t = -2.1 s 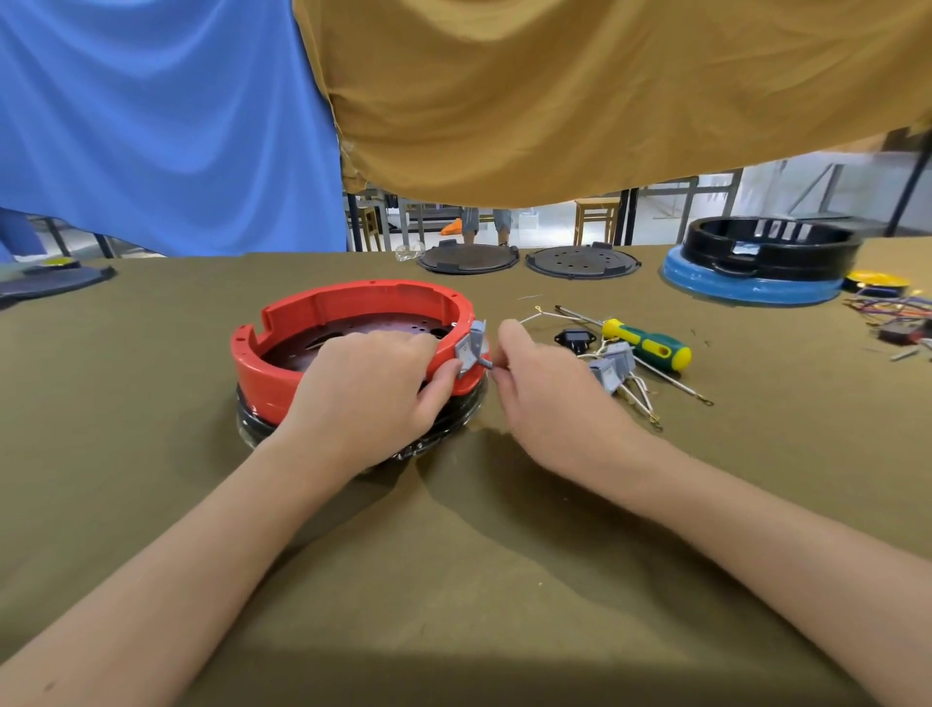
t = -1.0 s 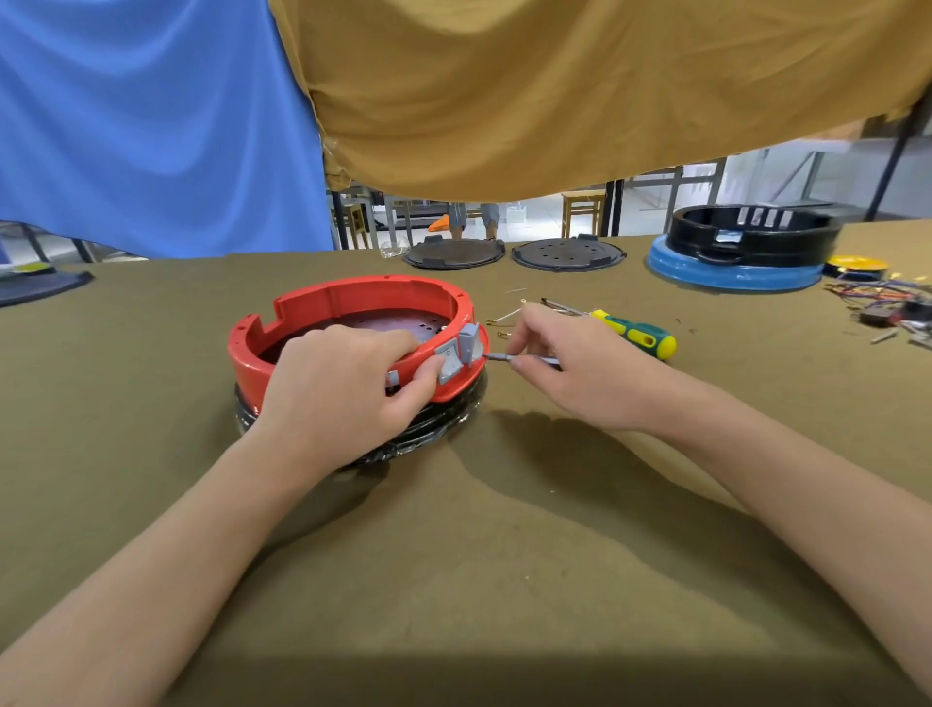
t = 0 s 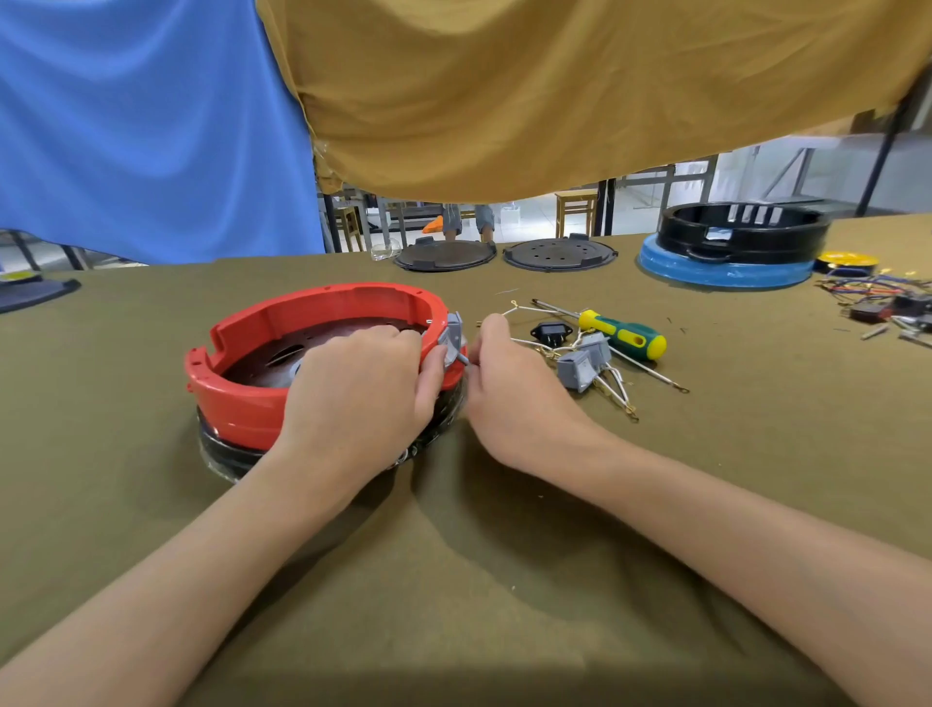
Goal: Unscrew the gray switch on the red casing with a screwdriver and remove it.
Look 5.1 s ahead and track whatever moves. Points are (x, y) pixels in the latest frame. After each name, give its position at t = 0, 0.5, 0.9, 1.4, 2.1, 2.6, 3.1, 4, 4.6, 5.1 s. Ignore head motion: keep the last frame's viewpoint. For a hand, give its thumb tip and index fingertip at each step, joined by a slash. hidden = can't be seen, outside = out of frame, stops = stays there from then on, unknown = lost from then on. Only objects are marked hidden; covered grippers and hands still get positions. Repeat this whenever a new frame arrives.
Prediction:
red round casing with metal chassis: (326, 373) (330, 370) (326, 372) (327, 370) (327, 372) (327, 372) (333, 367) (352, 364) (383, 363) (399, 360)
slim gray screwdriver: (466, 360) (468, 363) (475, 363) (470, 361) (481, 363) (489, 365) (503, 370) (544, 304) (496, 320) (497, 294)
gray square switch: (453, 332) (460, 330) (452, 335) (453, 335) (453, 337) (450, 338) (477, 345) (526, 359) stops
left hand: (439, 347)/(400, 381) (439, 355)/(401, 391) (428, 350)/(390, 390) (432, 356)/(397, 389) (427, 358)/(391, 390) (425, 355)/(390, 386) (422, 354)/(392, 383) (414, 370)/(406, 372) (422, 378)/(421, 362) (410, 375)/(412, 365)
right hand: (470, 375)/(474, 363) (469, 372)/(471, 363) (474, 364)/(471, 347) (469, 376)/(470, 362) (472, 374)/(471, 365) (489, 363)/(467, 328) (476, 376)/(479, 363) (538, 312)/(536, 328) (508, 330)/(491, 316) (500, 286)/(501, 290)

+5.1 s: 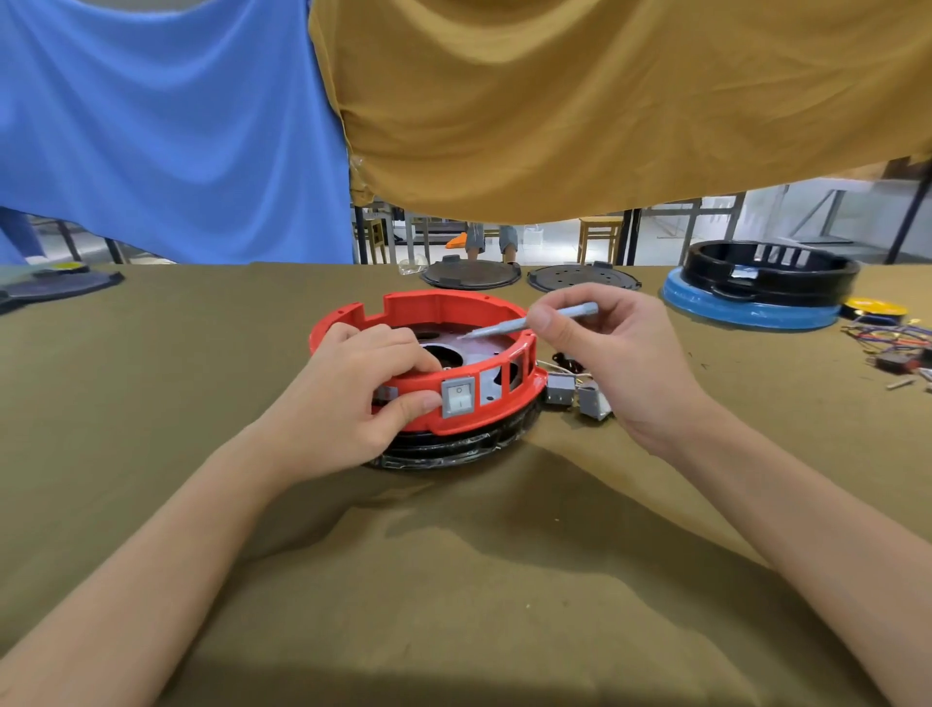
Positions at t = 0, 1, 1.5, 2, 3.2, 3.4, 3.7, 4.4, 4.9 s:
red round casing with metal chassis: (428, 376) (435, 379) (446, 381) stops
slim gray screwdriver: (527, 321) (493, 312) (483, 326) (469, 335) (466, 336) (484, 325) stops
left hand: (438, 391)/(439, 381) (458, 399)/(447, 389) (457, 407)/(447, 396) (472, 407)/(419, 415) (476, 408)/(428, 413) (474, 407)/(420, 415) (476, 408)/(429, 412) (477, 407)/(425, 416) (476, 407)/(433, 413)
right hand: (530, 313)/(531, 317) (468, 282)/(495, 299) (459, 276)/(473, 302) (443, 300)/(464, 316) (437, 300)/(452, 314) (461, 275)/(472, 303) (465, 278)/(475, 304) (476, 271)/(482, 304) (468, 285)/(473, 312)

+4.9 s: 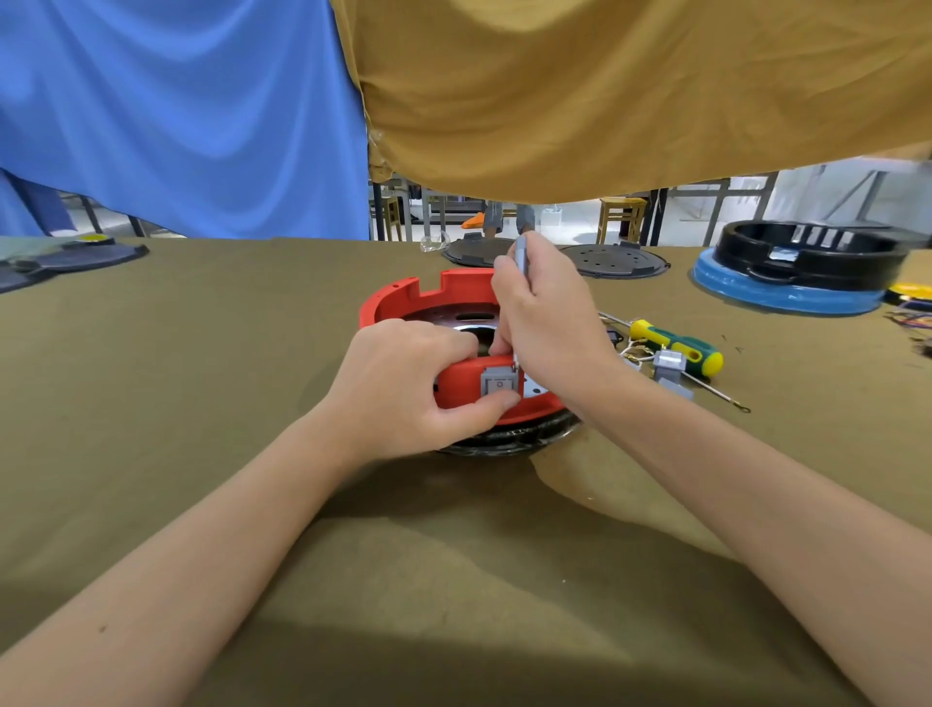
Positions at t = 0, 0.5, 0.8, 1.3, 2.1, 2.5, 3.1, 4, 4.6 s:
slim gray screwdriver: (520, 299) (490, 305) (481, 300) (491, 304) (460, 321) (537, 295) (514, 303) (528, 261) (537, 255)
left hand: (511, 382)/(465, 388) (511, 386)/(453, 387) (517, 389)/(440, 387) (520, 397)/(441, 388) (524, 401)/(489, 377) (479, 378)/(427, 384) (481, 377)/(431, 388) stops
right hand: (503, 258)/(507, 286) (460, 258)/(480, 278) (449, 254)/(475, 283) (457, 262)/(479, 282) (417, 280)/(456, 311) (514, 232)/(525, 275) (488, 250)/(500, 295) (513, 239)/(518, 319) (516, 243)/(527, 317)

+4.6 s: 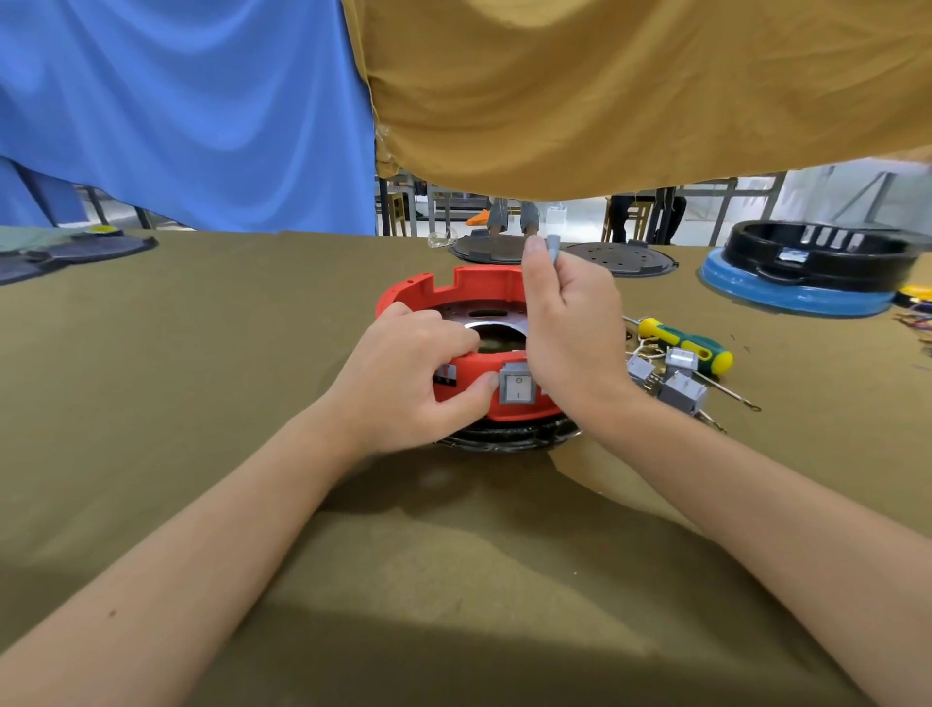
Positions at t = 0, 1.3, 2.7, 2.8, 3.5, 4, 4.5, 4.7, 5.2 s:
red round casing with metal chassis: (491, 357) (495, 360) (494, 358) (496, 358) (496, 359) (496, 357) (498, 362) (499, 360) (457, 346)
slim gray screwdriver: (552, 251) (498, 302) (534, 298) (524, 302) (521, 288) (506, 300) (468, 312) (489, 308) (588, 298)
left hand: (495, 371)/(448, 383) (497, 383)/(442, 382) (495, 384)/(443, 382) (492, 383)/(441, 383) (494, 380)/(444, 383) (492, 379)/(440, 381) (493, 383)/(488, 373) (495, 383)/(453, 385) (509, 367)/(471, 367)
right hand: (531, 238)/(541, 312) (458, 246)/(501, 310) (508, 241)/(537, 311) (493, 256)/(529, 308) (500, 252)/(532, 312) (469, 255)/(495, 312) (428, 278)/(479, 320) (446, 253)/(500, 314) (586, 260)/(578, 299)

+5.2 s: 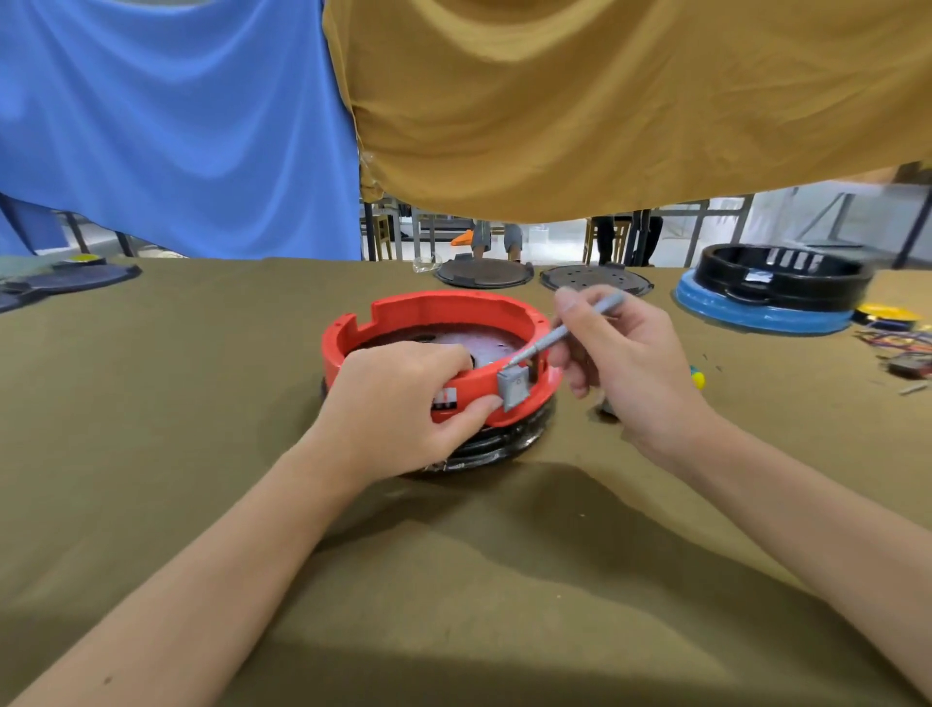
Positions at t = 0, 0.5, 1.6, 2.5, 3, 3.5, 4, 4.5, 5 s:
red round casing with metal chassis: (441, 376) (411, 372) (391, 376) (388, 382) stops
slim gray screwdriver: (564, 329) (566, 373) (525, 402) (518, 391) (540, 387) (535, 385) (530, 383) stops
gray square switch: (513, 385) (513, 385) (513, 385) (526, 360) stops
left hand: (491, 396)/(455, 396) (472, 395)/(440, 389) (480, 382)/(455, 371) (480, 389)/(452, 395) stops
right hand: (560, 294)/(555, 330) (530, 370)/(554, 382) (510, 388)/(520, 398) (511, 388)/(516, 393) (525, 379)/(529, 382) (516, 410)/(513, 381) (519, 379)/(531, 375) stops

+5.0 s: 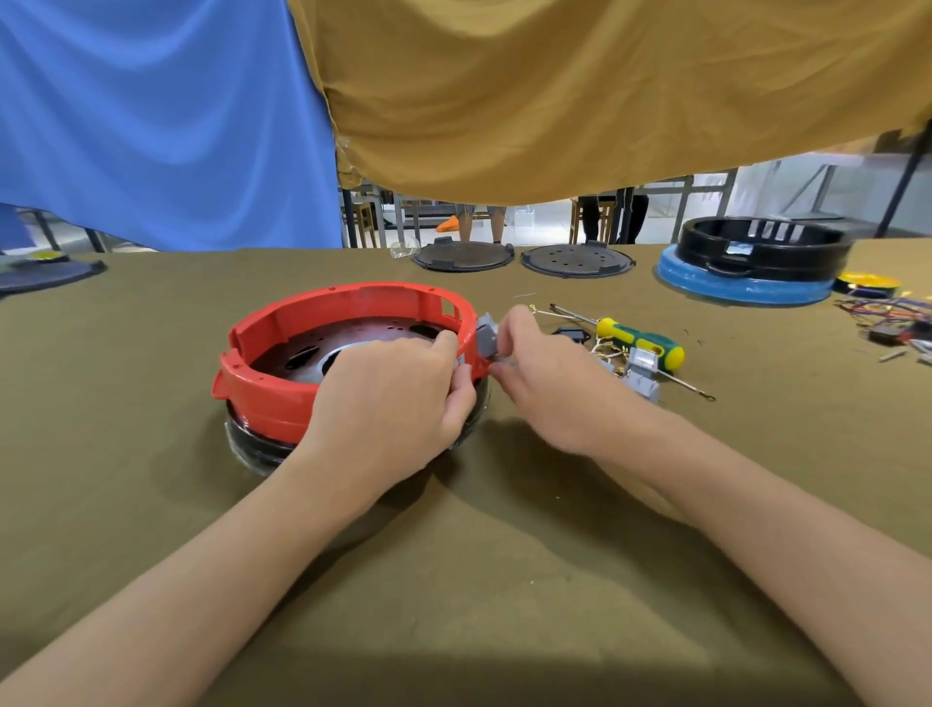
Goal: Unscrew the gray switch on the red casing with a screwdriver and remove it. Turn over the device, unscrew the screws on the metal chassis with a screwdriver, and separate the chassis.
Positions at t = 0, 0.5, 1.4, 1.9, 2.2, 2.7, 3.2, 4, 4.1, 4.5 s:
red round casing with metal chassis: (351, 372) (354, 372) (362, 359) (379, 357) (381, 357) (383, 358) (385, 355) (386, 352) (387, 351) (394, 347)
slim gray screwdriver: (502, 361) (514, 358) (548, 294) (659, 253) (674, 252) (694, 256) (663, 274) (568, 399) stops
gray square switch: (488, 335) (511, 337) (538, 339) (626, 284) (665, 362) (665, 362) (665, 362) hidden hidden hidden
left hand: (455, 370)/(430, 381) (452, 375)/(427, 387) (441, 361)/(420, 375) (440, 364)/(437, 363) (437, 362)/(432, 360) (434, 349)/(394, 373) (438, 350)/(392, 384) (441, 356)/(396, 379) (437, 355)/(405, 368) (401, 386)/(369, 383)
right hand: (486, 358)/(499, 356) (490, 348)/(498, 315) (518, 348)/(536, 333) (605, 291)/(621, 282) (634, 285)/(636, 285) (656, 286)/(656, 285) (629, 335)/(658, 317) (561, 335)/(572, 353) (594, 312)/(595, 332) (558, 338)/(557, 344)

